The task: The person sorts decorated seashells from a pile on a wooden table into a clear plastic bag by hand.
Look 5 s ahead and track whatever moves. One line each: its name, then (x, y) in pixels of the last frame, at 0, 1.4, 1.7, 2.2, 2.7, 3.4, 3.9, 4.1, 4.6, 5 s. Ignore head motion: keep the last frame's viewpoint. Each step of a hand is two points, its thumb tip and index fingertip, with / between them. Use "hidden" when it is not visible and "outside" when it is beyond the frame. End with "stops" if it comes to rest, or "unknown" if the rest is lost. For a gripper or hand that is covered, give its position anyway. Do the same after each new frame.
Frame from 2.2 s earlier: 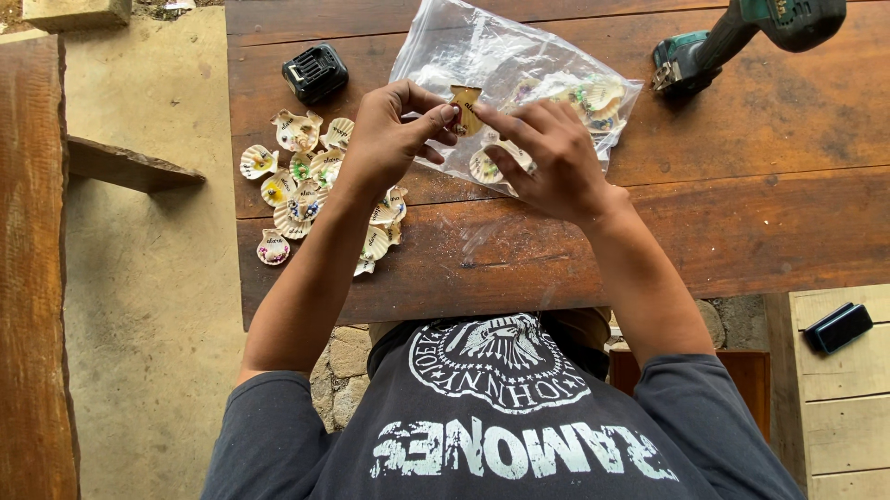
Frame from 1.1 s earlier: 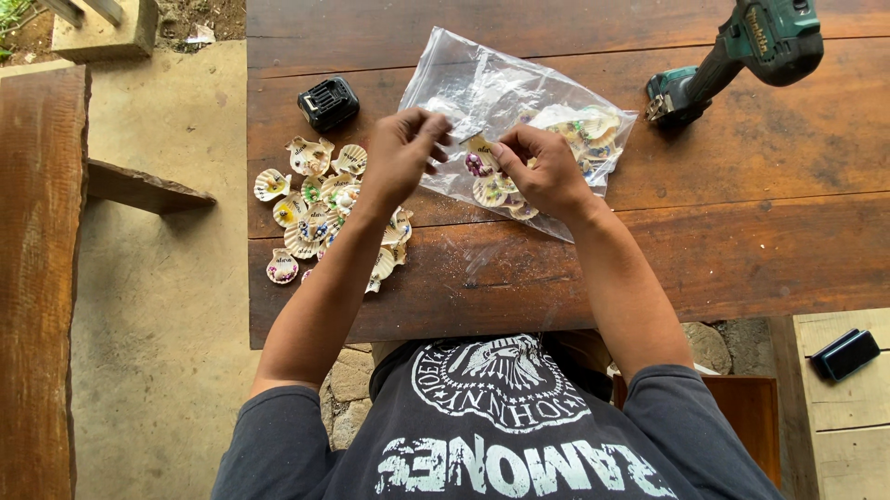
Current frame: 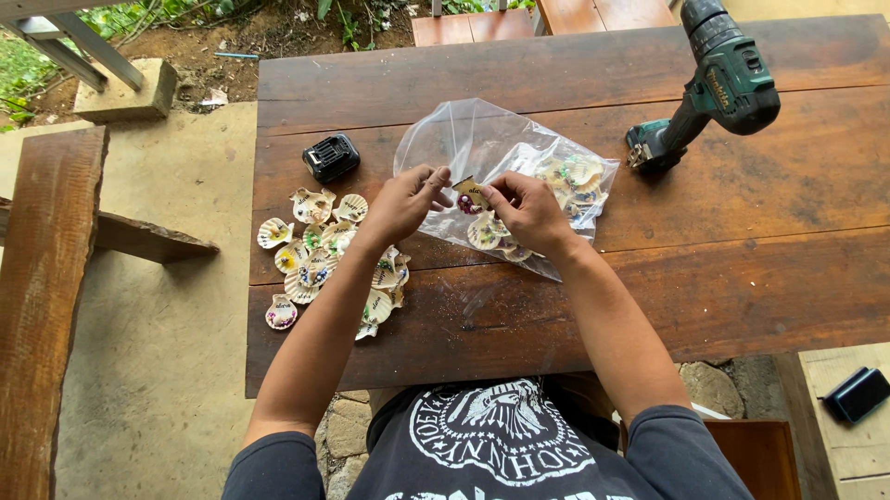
yellowish decorated shell: hidden (389, 217) (391, 213) (365, 185) (449, 155) hidden hidden hidden hidden hidden
ribbed shell with yellow and dark beads: (350, 208) (350, 208) (350, 208) (350, 208) (350, 208) (354, 192) (348, 179) (387, 172) (433, 159) (431, 166)
left hand: (450, 173)/(450, 189) (433, 156)/(431, 168) (379, 200)/(382, 185) (357, 178)/(359, 162) (449, 150)/(450, 137) (354, 195)/(350, 193) (349, 174)/(343, 169) (380, 165)/(381, 160) (433, 177)/(430, 160) (432, 183)/(445, 166)
right hand: (484, 190)/(482, 197) (463, 176)/(451, 162) (476, 171)/(462, 160) (477, 171)/(464, 159) (477, 171)/(462, 162) (475, 174)/(462, 162) (474, 176)/(462, 164) (464, 174)/(456, 163) (450, 176)/(449, 154) (456, 170)/(452, 159)

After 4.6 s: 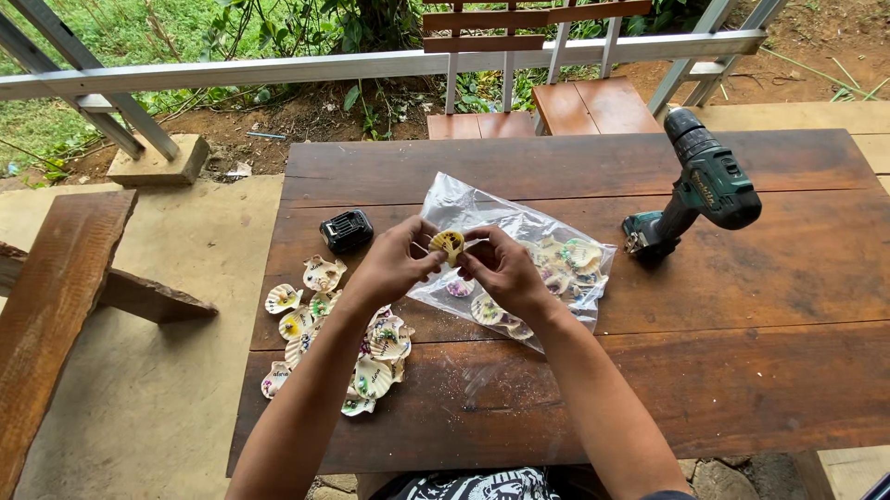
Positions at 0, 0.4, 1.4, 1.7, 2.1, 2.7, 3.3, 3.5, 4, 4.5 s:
clear plastic zip bag: (515, 257) (515, 257) (498, 259) (505, 258) (506, 264) (505, 263) (504, 262) (506, 265) (506, 267) (493, 263)
ribbed shell with yellow and dark beads: (446, 246) (445, 252) (373, 225) (429, 243) hidden hidden hidden hidden hidden hidden
round white decorated shell: hidden hidden hidden hidden hidden (381, 294) (394, 224) (434, 241) (440, 248) (440, 246)
left hand: (443, 259)/(440, 243) (442, 264)/(454, 249) (374, 224)/(371, 220) (429, 248)/(429, 244) (453, 263)/(456, 258) (381, 288)/(381, 285) (383, 224)/(381, 221) (427, 237)/(423, 234) (424, 241)/(435, 239) (326, 247)/(325, 247)
right hand: (459, 259)/(459, 238) (465, 254)/(461, 244) (431, 240)/(416, 230) (448, 243)/(443, 234) (461, 255)/(453, 242) (475, 251)/(463, 241) (481, 253)/(470, 244) (476, 254)/(466, 247) (470, 259)/(457, 250) (475, 274)/(448, 253)

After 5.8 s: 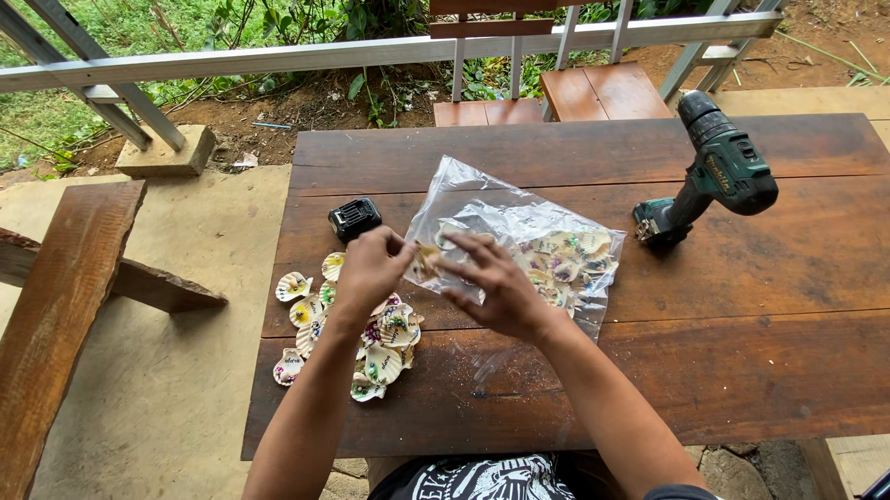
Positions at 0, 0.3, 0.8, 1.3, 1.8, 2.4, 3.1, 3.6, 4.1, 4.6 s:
jagged cream decorated shell: (426, 258) (396, 212) (484, 205) stops
shell with yellow beads: (335, 265) (335, 265) (335, 265) (335, 265) (339, 267) (462, 267) (399, 212) (437, 264) stops
shell with pearl and dark beads: hidden hidden hidden hidden hidden hidden hidden hidden (367, 289) (445, 300)
left hand: (414, 248)/(408, 253) (390, 211)/(386, 215) (444, 204)/(449, 202) (368, 201)/(369, 204) (340, 266)/(332, 257) (455, 278)/(446, 254) (391, 217)/(390, 216) (421, 242)/(424, 253) (381, 296)/(381, 285) (438, 284)/(434, 285)
right hand: (445, 293)/(431, 261) (478, 250)/(470, 233) (560, 289)/(554, 268) (553, 302)/(549, 278) (546, 304)/(542, 281) (466, 280)/(460, 258) (501, 271)/(495, 243) (555, 293)/(553, 266) (538, 300)/(534, 273) (474, 308)/(459, 292)

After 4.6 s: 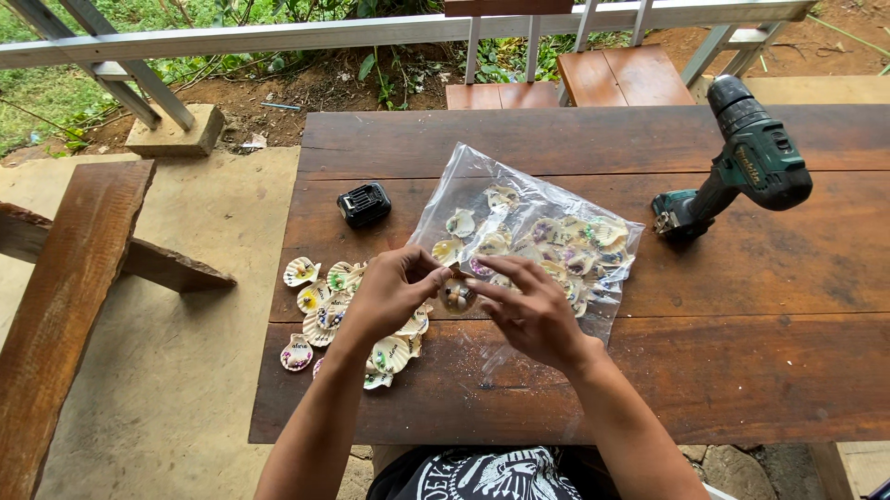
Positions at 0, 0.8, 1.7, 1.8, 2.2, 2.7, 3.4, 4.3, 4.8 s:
shell with pearl and dark beads: (456, 293) (499, 295) (444, 195) (458, 192) (486, 193) (486, 193) (486, 193) (486, 193) hidden
shell with dark blue beads: hidden hidden hidden hidden hidden (363, 283) (451, 285) (415, 207) (486, 203)
left hand: (449, 275)/(445, 276) (480, 284)/(480, 283) (430, 188)/(430, 196) (441, 186)/(441, 192) (453, 177)/(459, 178) (376, 283)/(371, 270) (435, 279)/(432, 283) (409, 203)/(401, 207) (459, 175)/(463, 196)
right hand: (485, 301)/(470, 284) (521, 289)/(507, 307) (570, 303)/(554, 292) (567, 304)/(551, 293) (564, 308)/(548, 296) (559, 309)/(545, 297) (453, 317)/(432, 288) (511, 316)/(499, 290) (530, 320)/(521, 297)

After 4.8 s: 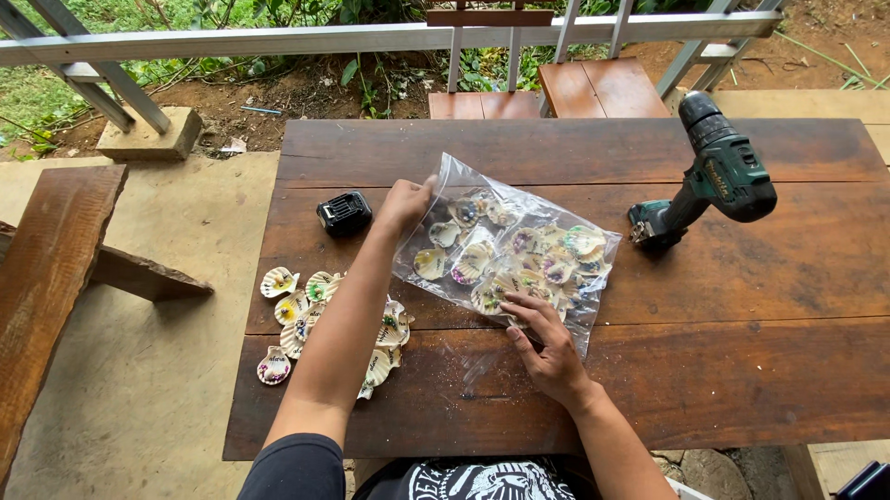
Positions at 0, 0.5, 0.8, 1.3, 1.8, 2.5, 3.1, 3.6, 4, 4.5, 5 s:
clear plastic zip bag: (506, 250) (504, 244) (493, 237) (499, 246) stops
shell with green beads: hidden hidden hidden (335, 283) (421, 275) (378, 218) (432, 211) (440, 219) stops
shell with green beads: (321, 287) (321, 287) (321, 287) (321, 287) (321, 287) (321, 287) (321, 287) (319, 288) (318, 288) (387, 279) (418, 275)
left hand: (438, 183)/(443, 204) (441, 193)/(439, 208) (409, 198)/(405, 212) (342, 281)/(338, 274) (411, 273)/(407, 268) (372, 223)/(366, 223) (421, 212)/(415, 211) (395, 212)/(395, 216) (311, 288)/(316, 273) (376, 282)/(373, 273) (407, 266)/(406, 261)
right hand: (509, 329)/(500, 305) (518, 318)/(516, 292) (499, 289)/(500, 252) (507, 290)/(505, 253) (446, 309)/(438, 265) (480, 292)/(464, 262) (535, 314)/(525, 278) (536, 312)/(528, 276) (533, 311)/(525, 276) (464, 320)/(449, 289) (456, 336)/(440, 311)

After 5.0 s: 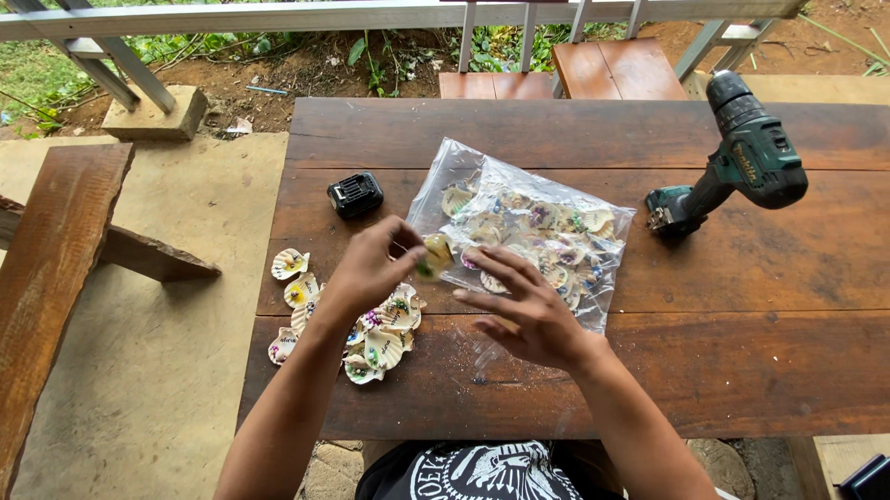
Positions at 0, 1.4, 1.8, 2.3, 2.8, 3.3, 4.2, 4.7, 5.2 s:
shell with green beads: (432, 258) (441, 228) (441, 228) (441, 228) (441, 228) (441, 228) hidden hidden hidden
ribbed white shell with yellow beads: (288, 264) (288, 264) (288, 264) (326, 253) (432, 263) (411, 201) hidden hidden hidden
small shell with green and dark beads: (364, 282) (364, 282) (364, 282) (364, 282) hidden hidden (364, 282) (367, 269) (468, 289)
left hand: (422, 250)/(421, 244) (424, 217)/(431, 218) (297, 244)/(296, 234) (328, 269)/(320, 249) (426, 275)/(421, 259) (413, 211)/(402, 203) (353, 272)/(349, 267) (355, 262)/(354, 259) (459, 283)/(460, 269)
right hand: (472, 321)/(456, 296) (555, 324)/(541, 292) (549, 318)/(534, 288) (519, 314)/(498, 288) (475, 329)/(454, 307) (550, 328)/(529, 303) (538, 323)/(518, 299) (515, 317)/(494, 296) (478, 298)/(469, 289)

